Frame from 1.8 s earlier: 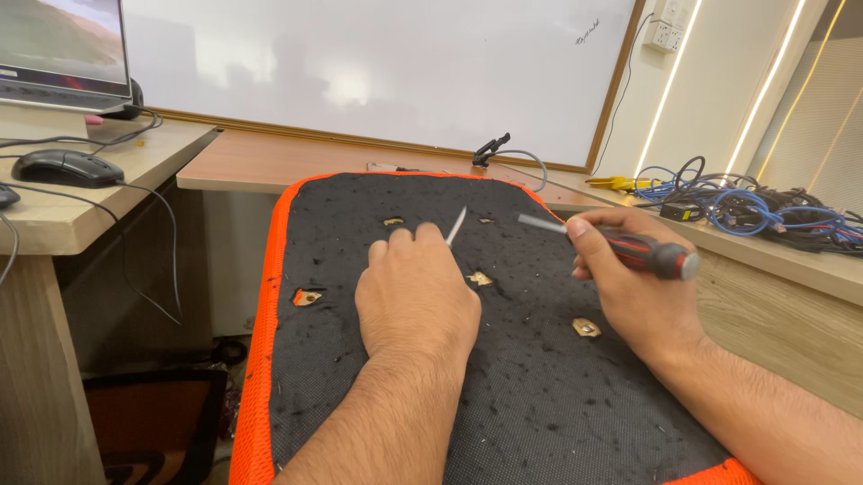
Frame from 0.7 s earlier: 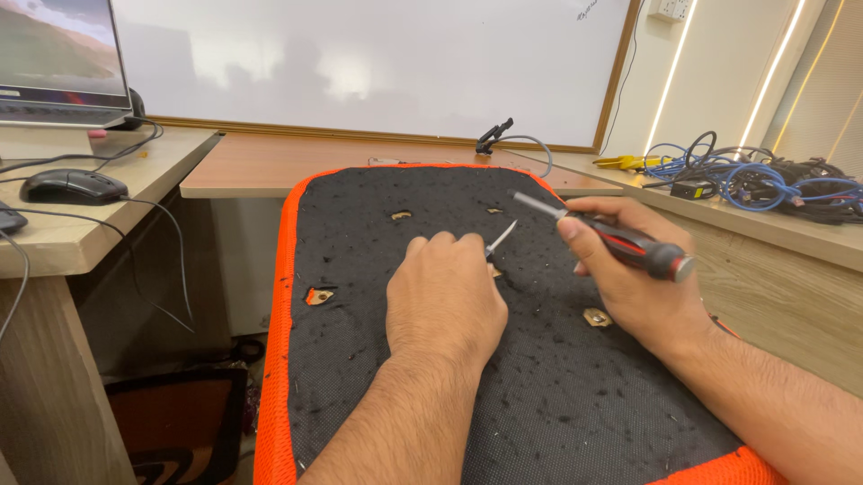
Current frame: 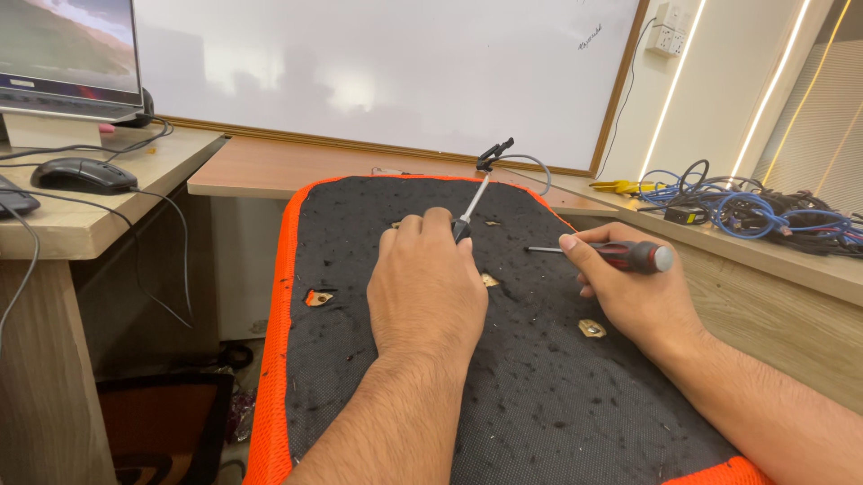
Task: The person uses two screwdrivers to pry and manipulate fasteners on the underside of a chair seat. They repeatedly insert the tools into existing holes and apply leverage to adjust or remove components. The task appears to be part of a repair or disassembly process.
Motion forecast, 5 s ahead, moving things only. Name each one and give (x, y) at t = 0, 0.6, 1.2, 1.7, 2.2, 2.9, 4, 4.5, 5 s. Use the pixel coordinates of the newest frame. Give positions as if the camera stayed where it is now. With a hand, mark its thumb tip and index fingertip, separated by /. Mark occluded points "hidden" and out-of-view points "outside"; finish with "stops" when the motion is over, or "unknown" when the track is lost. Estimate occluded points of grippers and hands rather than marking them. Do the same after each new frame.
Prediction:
red and black screwdriver: (607, 253) (622, 233) (585, 257) (622, 223) (595, 198) (603, 213) (606, 220) stops
black-handled flathead screwdriver: (460, 229) (479, 262) (483, 251) (434, 210) (481, 226) (552, 261) hidden (560, 268) (563, 266)
left hand: (467, 246)/(448, 230) (478, 276)/(463, 279) (483, 261)/(466, 262) (435, 223)/(417, 205) (489, 255)/(466, 233) (549, 315)/(537, 302) (546, 301)/(542, 301) (564, 312)/(541, 298) (569, 307)/(542, 300)
right hand: (566, 244)/(571, 251) (592, 225)/(597, 206) (551, 257)/(554, 240) (588, 222)/(605, 208) (580, 186)/(567, 187) (652, 92)/(616, 150) (646, 112)/(634, 150) (628, 106)/(609, 157) (635, 116)/(631, 157)

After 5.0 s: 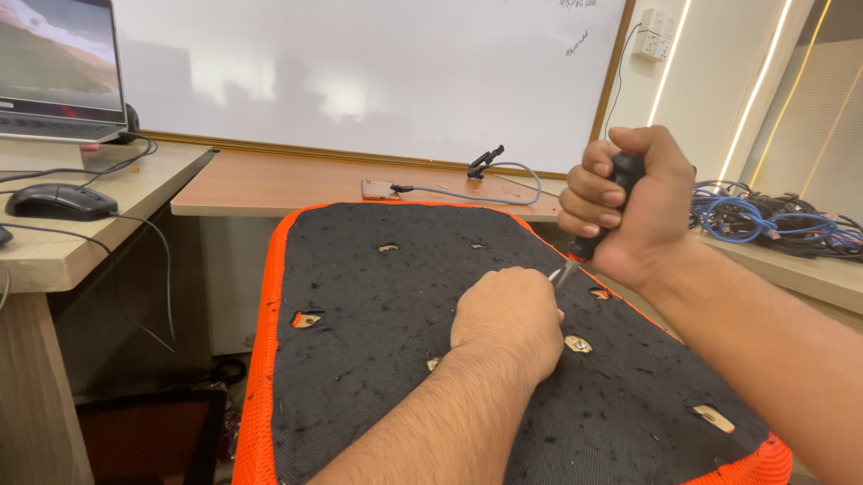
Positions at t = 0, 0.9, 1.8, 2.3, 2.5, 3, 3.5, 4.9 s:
red and black screwdriver: (589, 236) (561, 229) (576, 234) (600, 229) (587, 223) (591, 224) (592, 226) (542, 242)
black-handled flathead screwdriver: (553, 276) hidden (410, 285) (372, 196) (353, 194) (334, 183) (327, 197) (475, 260)
left hand: (560, 318)/(533, 311) (520, 314)/(500, 307) (401, 294)/(392, 273) (392, 219)/(376, 216) (378, 216)/(357, 209) (362, 207)/(343, 209) (357, 217)/(341, 225) (461, 307)/(454, 290)
right hand: (617, 128)/(615, 168) (588, 113)/(592, 157) (625, 234)/(606, 242) (573, 244)/(565, 245) (559, 260)/(560, 255) (559, 261)/(561, 259) (558, 260)/(563, 254) (567, 248)/(567, 248)

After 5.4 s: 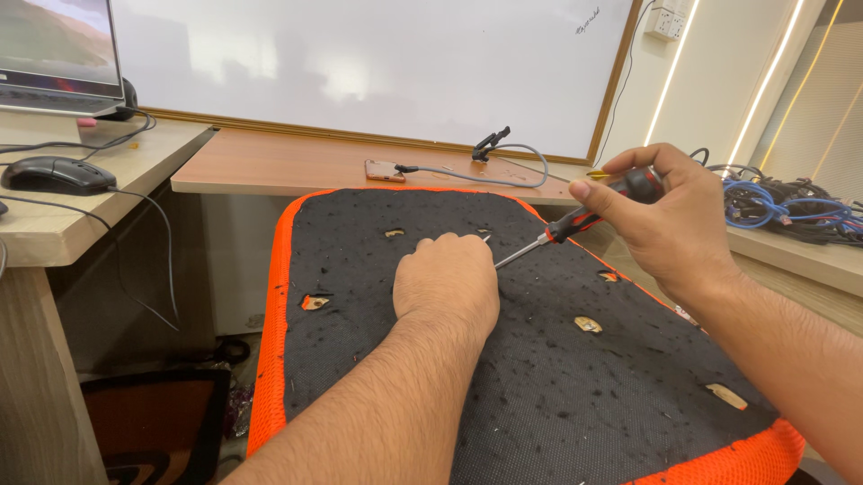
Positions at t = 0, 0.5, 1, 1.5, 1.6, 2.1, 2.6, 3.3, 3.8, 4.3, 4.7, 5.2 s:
red and black screwdriver: (572, 224) (557, 213) (555, 210) (560, 216) (564, 221) (568, 230) (569, 234) (573, 235) (573, 241) stops
right hand: (583, 187)/(609, 178) (581, 161)/(585, 140) (582, 164)/(567, 136) (576, 178)/(571, 171) (577, 181)/(600, 194) (589, 186)/(602, 203) (592, 189)/(603, 214) (614, 203)/(608, 198) (611, 204)/(607, 212) (620, 206)/(614, 205) (615, 205)/(614, 207) (599, 202)/(611, 205)

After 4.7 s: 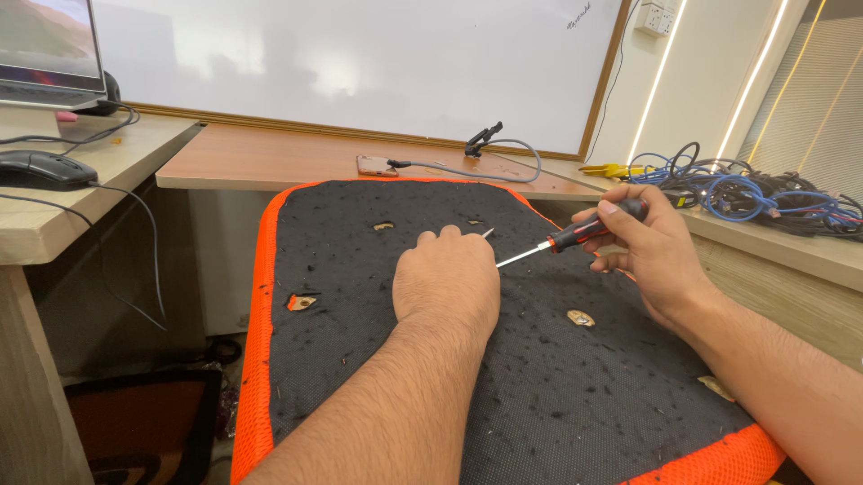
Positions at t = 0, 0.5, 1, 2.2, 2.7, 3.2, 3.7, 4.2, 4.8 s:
left hand: (473, 282)/(464, 270) (478, 287)/(469, 273) (479, 287)/(467, 268) (481, 289)/(471, 277) (482, 293)/(469, 279) (482, 298)/(470, 287) stops
right hand: (608, 200)/(607, 201) (593, 197)/(604, 200) (581, 208)/(592, 217) (614, 190)/(636, 160) (599, 203)/(639, 165) (613, 208)/(642, 163) (595, 214)/(625, 172) (590, 210)/(626, 173) (590, 219)/(626, 170)

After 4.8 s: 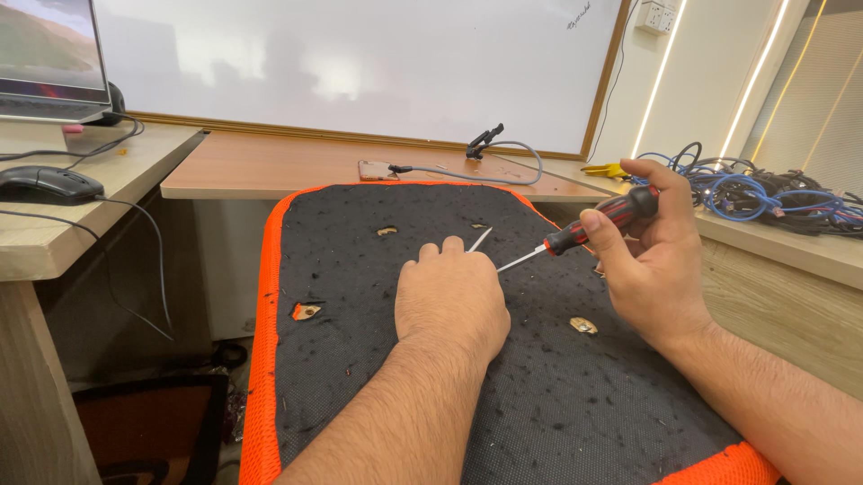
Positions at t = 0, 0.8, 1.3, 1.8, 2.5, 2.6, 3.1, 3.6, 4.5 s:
right hand: (591, 221)/(626, 171) (612, 211)/(630, 175) (618, 220)/(632, 174) (608, 213)/(632, 166) (600, 207)/(622, 193) (620, 210)/(625, 185) (623, 211)/(629, 187) (621, 207)/(630, 176) (601, 188)/(595, 182)

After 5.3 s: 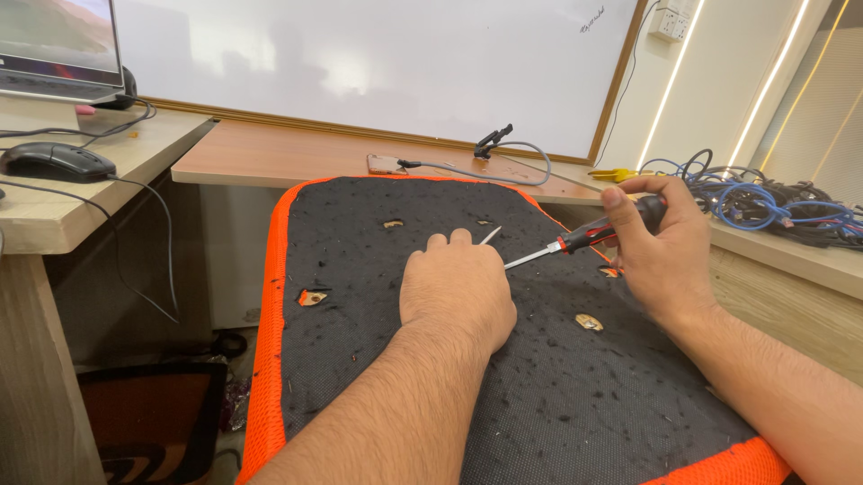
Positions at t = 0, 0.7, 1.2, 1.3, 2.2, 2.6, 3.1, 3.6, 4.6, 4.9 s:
right hand: (611, 199)/(622, 189) (617, 203)/(631, 181) (612, 206)/(632, 188) (623, 205)/(633, 181) (631, 212)/(637, 194) (629, 216)/(634, 200) (614, 211)/(629, 204) (625, 207)/(633, 191) (618, 204)/(631, 192) (623, 210)/(635, 187)

